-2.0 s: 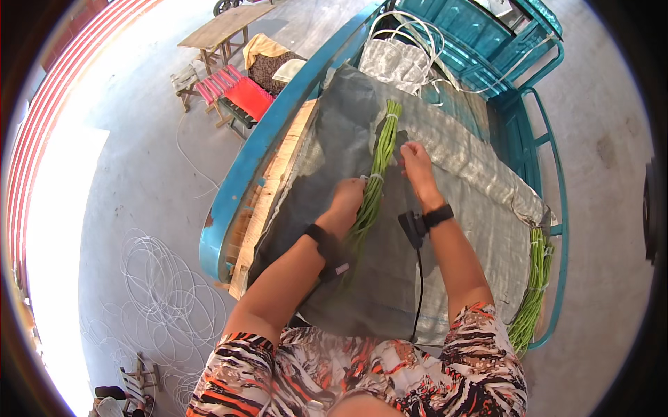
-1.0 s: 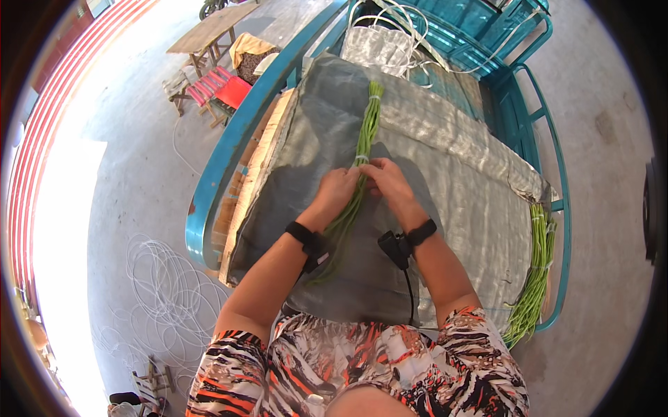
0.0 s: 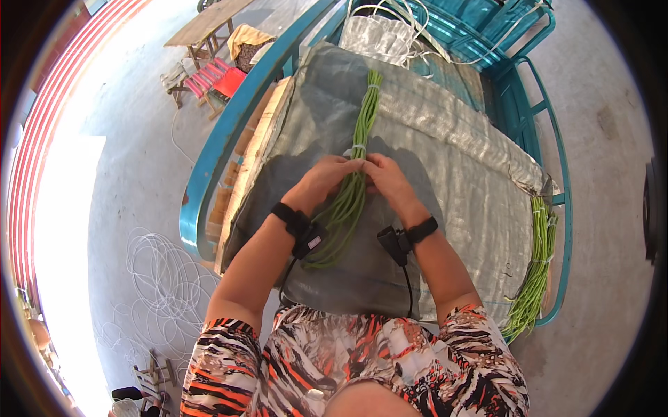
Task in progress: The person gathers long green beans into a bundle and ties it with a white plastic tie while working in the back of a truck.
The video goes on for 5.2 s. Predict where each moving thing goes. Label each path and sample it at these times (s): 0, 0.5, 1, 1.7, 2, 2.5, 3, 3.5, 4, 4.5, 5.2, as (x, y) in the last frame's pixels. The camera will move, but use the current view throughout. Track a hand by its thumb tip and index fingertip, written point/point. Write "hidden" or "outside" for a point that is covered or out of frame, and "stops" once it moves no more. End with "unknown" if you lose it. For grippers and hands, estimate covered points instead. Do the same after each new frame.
left hand: (357, 164)/(361, 171) (362, 172)/(364, 172) (360, 180)/(364, 168) (360, 189)/(357, 176) (357, 214)/(344, 196) (352, 238)/(338, 207) (345, 242)/(341, 207) (348, 249)/(341, 210) (335, 272)/(334, 238) (328, 292)/(327, 272) (436, 237)/(436, 235)
right hand: (361, 160)/(356, 162) (371, 160)/(363, 162) (369, 161)/(362, 164) (358, 166)/(364, 164) (354, 168)/(369, 159) (354, 215)/(365, 192) (350, 224)/(362, 201) (357, 244)/(364, 222) (377, 275)/(375, 257) (430, 311)/(430, 299) (526, 266)/(537, 257)

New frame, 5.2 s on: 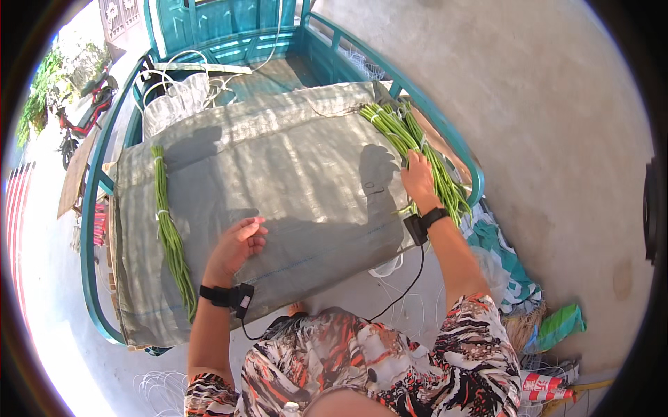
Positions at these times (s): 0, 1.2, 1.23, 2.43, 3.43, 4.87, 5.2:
bundle of long green beans: (409, 152) (361, 171) (358, 174) stops
white plastic tie: (375, 116) (348, 134) (344, 138) (336, 137) (336, 137) (380, 131) (421, 132)
right hand: (403, 169)/(408, 151) (374, 196)/(377, 178) (374, 198)/(376, 180) (381, 158)/(381, 160) (381, 154)/(382, 153) (382, 137)/(381, 141) (428, 115)/(432, 113)

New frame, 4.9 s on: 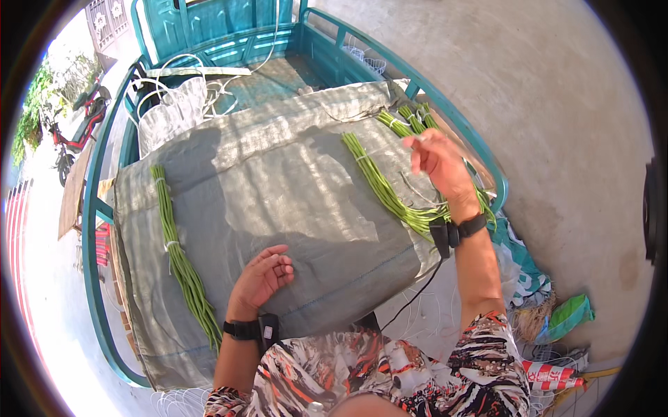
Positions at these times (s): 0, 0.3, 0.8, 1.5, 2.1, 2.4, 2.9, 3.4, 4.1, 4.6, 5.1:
white plastic tie: (411, 143) (447, 139) (439, 156) stops
loose bunch of long green beans: hidden hidden hidden (341, 228) (313, 265) (320, 269) (326, 265) (313, 269) (316, 268) (314, 269) (307, 267)
right hand: (416, 150)/(415, 155) (457, 123)/(462, 120) (380, 189)/(385, 183) (341, 231)/(348, 227) (320, 270)/(322, 262) (323, 271)/(325, 264) (426, 246)/(432, 247) (383, 174)/(388, 167) (382, 171)/(386, 167) (384, 174)/(390, 170) (309, 232)/(309, 228)

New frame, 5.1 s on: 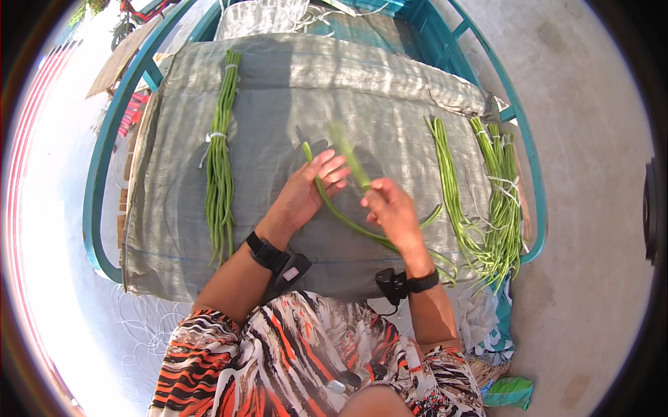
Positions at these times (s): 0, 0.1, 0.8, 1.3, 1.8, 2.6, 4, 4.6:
left hand: (320, 155)/(335, 154) (322, 155)/(336, 153) (326, 157)/(334, 161) (310, 153)/(318, 160) (312, 156)/(321, 165) (317, 157)/(330, 160) (318, 157)/(331, 155) (312, 156)/(323, 161)
right hand: (375, 191)/(373, 187) (360, 206)/(359, 204) (359, 216)/(360, 210) (462, 229)/(465, 231) (445, 175)/(452, 170) (425, 166)/(420, 162) (357, 206)/(358, 195) (340, 214)/(348, 198)

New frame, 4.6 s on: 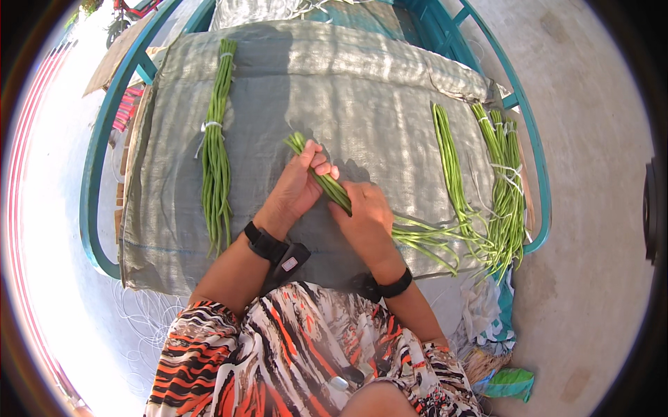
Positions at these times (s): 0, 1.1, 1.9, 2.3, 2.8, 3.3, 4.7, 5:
loose bunch of long green beans: (349, 205) (376, 211) (367, 208) (358, 205) (356, 200) (355, 201) (373, 202) (374, 211)
left hand: (309, 143)/(320, 148) (304, 136)/(313, 149) (307, 137)/(319, 148) (315, 138)/(333, 139) (311, 139)/(325, 134) (310, 139)/(320, 145) (300, 135)/(307, 154) (300, 136)/(306, 155)
right hand: (339, 202)/(346, 185) (495, 241)/(495, 228) (470, 154)/(470, 156) (366, 185)/(367, 180) (362, 199)/(362, 189) (357, 203)/(358, 192) (424, 219)/(431, 213) (474, 236)/(477, 222)

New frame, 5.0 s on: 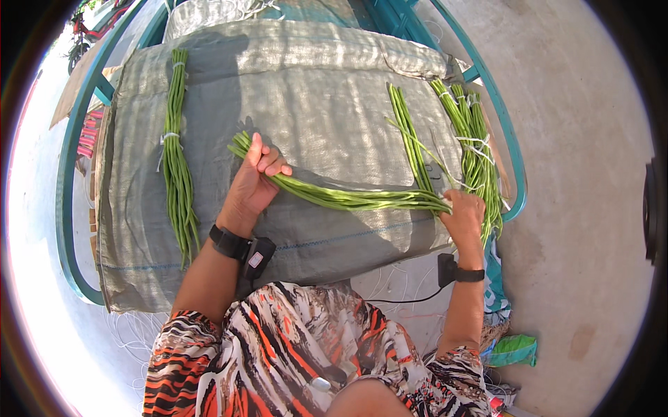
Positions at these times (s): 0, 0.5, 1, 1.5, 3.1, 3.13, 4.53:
loose bunch of long green beans: (339, 199) (327, 201) (317, 198) (310, 195) (328, 200) (328, 200) (312, 196)
left hand: (255, 134)/(263, 152) (261, 134)/(272, 149) (263, 134)/(272, 155) (261, 134)/(278, 148) (260, 135)/(270, 152) (260, 135)/(270, 151) (268, 134)/(278, 146)
right hand: (448, 210)/(449, 196) (415, 149)/(415, 138) (323, 151)/(325, 144) (289, 165)/(287, 158) (419, 139)/(419, 144) (421, 138)/(420, 142) (322, 182)/(322, 179)

